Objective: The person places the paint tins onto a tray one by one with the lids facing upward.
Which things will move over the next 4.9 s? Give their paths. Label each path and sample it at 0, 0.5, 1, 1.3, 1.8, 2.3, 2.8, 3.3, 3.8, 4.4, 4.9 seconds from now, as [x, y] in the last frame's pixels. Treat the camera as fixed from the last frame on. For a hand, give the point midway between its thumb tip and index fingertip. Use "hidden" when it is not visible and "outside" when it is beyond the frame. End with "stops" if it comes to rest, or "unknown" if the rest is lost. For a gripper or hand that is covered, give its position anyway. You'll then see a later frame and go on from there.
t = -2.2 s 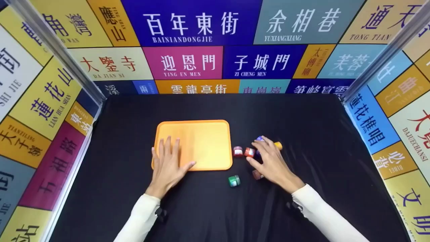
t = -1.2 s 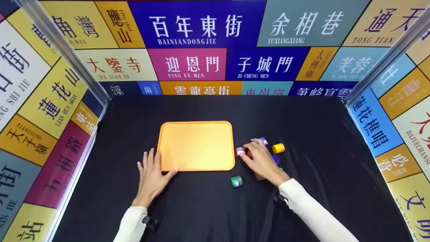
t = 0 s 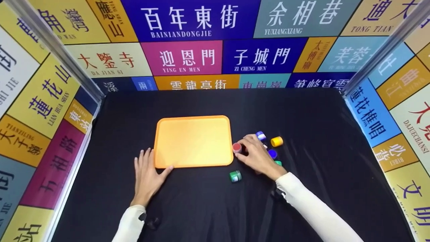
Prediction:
dark red paint tin: [236, 148] [227, 145] [215, 145] [210, 145] [203, 145] [196, 145] [188, 145] [182, 151] stops
right hand: [240, 146] [230, 143] [218, 144] [213, 145] [206, 145] [199, 144] [191, 145] [185, 149] [184, 151] [198, 144] [223, 135]

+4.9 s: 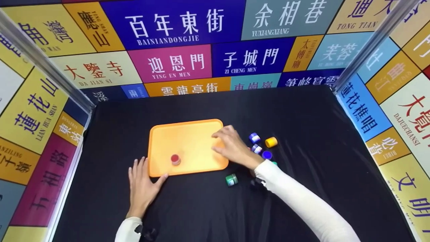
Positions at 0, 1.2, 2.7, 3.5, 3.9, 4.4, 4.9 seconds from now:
blue paint tin: [255, 138] [255, 138] [255, 137] [251, 137] [245, 136] [236, 138] [226, 141]
right hand: [216, 139] [257, 133] [259, 135] [255, 135] [249, 134] [239, 136] [228, 140]

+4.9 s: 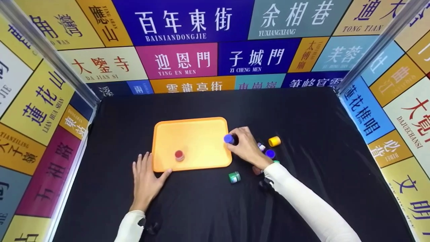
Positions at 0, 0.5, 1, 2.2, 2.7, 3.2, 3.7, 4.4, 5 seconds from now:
blue paint tin: [229, 139] [217, 144] [204, 148] [193, 154] stops
right hand: [232, 137] [220, 142] [207, 147] [197, 152] [214, 144] [232, 140] [246, 144] [251, 147] [252, 148]

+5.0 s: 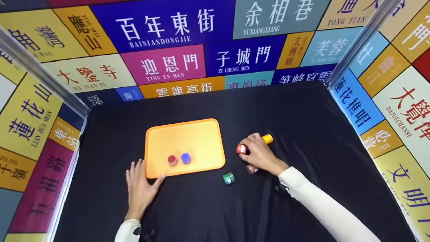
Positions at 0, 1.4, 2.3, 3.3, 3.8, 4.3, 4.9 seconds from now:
orange paint tin: [241, 149] [225, 145] [211, 149] [200, 154] stops
right hand: [245, 147] [227, 144] [213, 147] [203, 153] [200, 154] [204, 153] [213, 157]

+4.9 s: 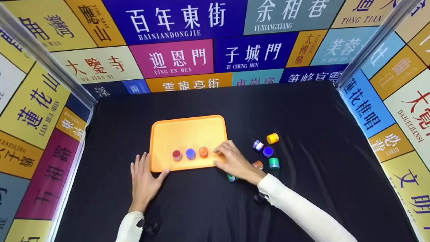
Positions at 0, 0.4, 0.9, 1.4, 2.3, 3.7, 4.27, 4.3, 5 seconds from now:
dark green paint tin: [231, 177] [231, 177] [231, 177] [233, 176] [233, 176] [232, 175] [231, 173] [232, 173] [226, 158]
right hand: [218, 154] [222, 163] [231, 173] [236, 174] [237, 173] [236, 173] [235, 171] [235, 171] [230, 155]

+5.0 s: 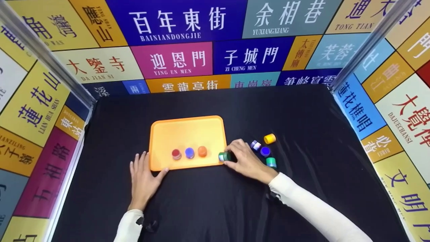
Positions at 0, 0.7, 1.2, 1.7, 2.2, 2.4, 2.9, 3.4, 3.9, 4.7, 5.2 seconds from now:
dark green paint tin: [224, 157] [215, 142] [208, 136] [199, 134] [192, 136] [191, 136] [186, 139] [182, 139] stops
right hand: [228, 154] [218, 139] [210, 133] [201, 132] [194, 134] [193, 133] [187, 136] [185, 137] [193, 132] [222, 126] [241, 125]

